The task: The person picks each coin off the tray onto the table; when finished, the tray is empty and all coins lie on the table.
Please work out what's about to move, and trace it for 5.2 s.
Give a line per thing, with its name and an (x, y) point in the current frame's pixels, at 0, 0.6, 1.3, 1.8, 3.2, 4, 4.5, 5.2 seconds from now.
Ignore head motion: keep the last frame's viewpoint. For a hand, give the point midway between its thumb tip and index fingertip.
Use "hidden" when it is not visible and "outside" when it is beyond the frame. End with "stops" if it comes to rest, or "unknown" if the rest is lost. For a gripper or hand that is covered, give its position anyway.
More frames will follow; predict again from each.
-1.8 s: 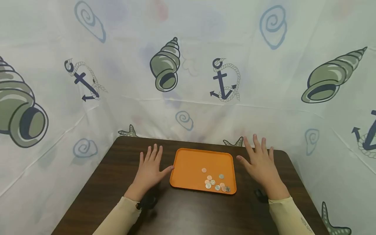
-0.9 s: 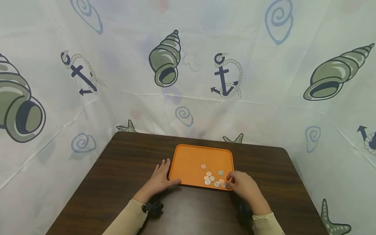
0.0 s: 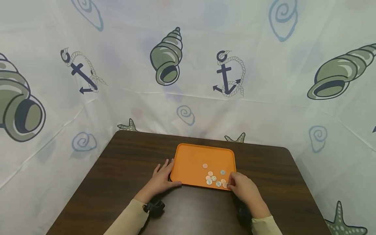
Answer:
silver coin: (231, 180) (233, 174) (249, 163) (246, 164) stops
right hand: (223, 186) (230, 175) (243, 163) (242, 164) (238, 167) (219, 181) (219, 182) (222, 180)

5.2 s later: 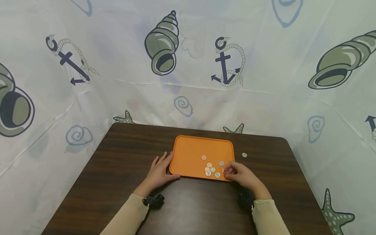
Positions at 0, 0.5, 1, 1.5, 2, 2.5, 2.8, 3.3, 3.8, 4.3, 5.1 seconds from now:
copper coin: (226, 173) (227, 170) (242, 159) (250, 153) stops
right hand: (220, 174) (222, 170) (238, 159) (245, 153) (245, 154) (245, 154) (244, 154) (245, 155) (242, 157) (224, 157) (214, 162)

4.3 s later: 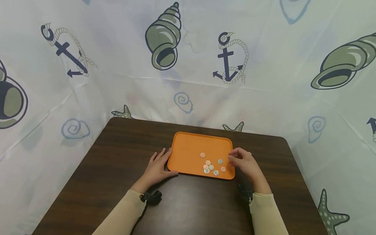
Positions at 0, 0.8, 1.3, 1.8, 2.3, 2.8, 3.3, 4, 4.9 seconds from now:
silver coin: (220, 161) (220, 161) (220, 161) (221, 160) (221, 160) (230, 156) (254, 153) stops
right hand: (223, 155) (213, 160) (214, 162) (214, 161) (214, 162) (225, 156) (248, 152) stops

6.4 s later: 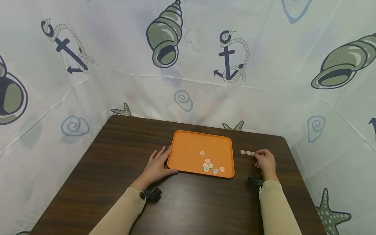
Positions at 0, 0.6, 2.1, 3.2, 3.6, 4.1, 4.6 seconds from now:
copper coin: (222, 169) (222, 169) (222, 169) (226, 162) (251, 154) (265, 154) (261, 155)
right hand: (249, 153) (251, 153) (215, 168) (220, 163) (246, 154) (261, 153) (257, 155)

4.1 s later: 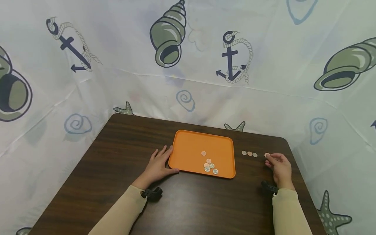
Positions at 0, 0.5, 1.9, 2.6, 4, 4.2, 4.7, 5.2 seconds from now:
silver coin: (207, 169) (207, 169) (207, 169) (207, 169) (207, 170) (209, 167) (213, 161) (244, 153)
right hand: (262, 154) (259, 156) (257, 155) (255, 154) (201, 170) (203, 170) (208, 163) (242, 155)

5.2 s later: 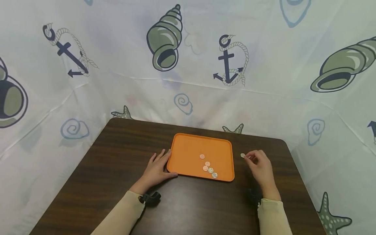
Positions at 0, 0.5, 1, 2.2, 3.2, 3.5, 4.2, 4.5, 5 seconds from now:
silver coin: (243, 155) (268, 157) (267, 159) stops
right hand: (240, 158) (263, 158) (262, 159) (261, 159) (257, 159) (231, 164) (200, 164) (200, 167) (201, 167)

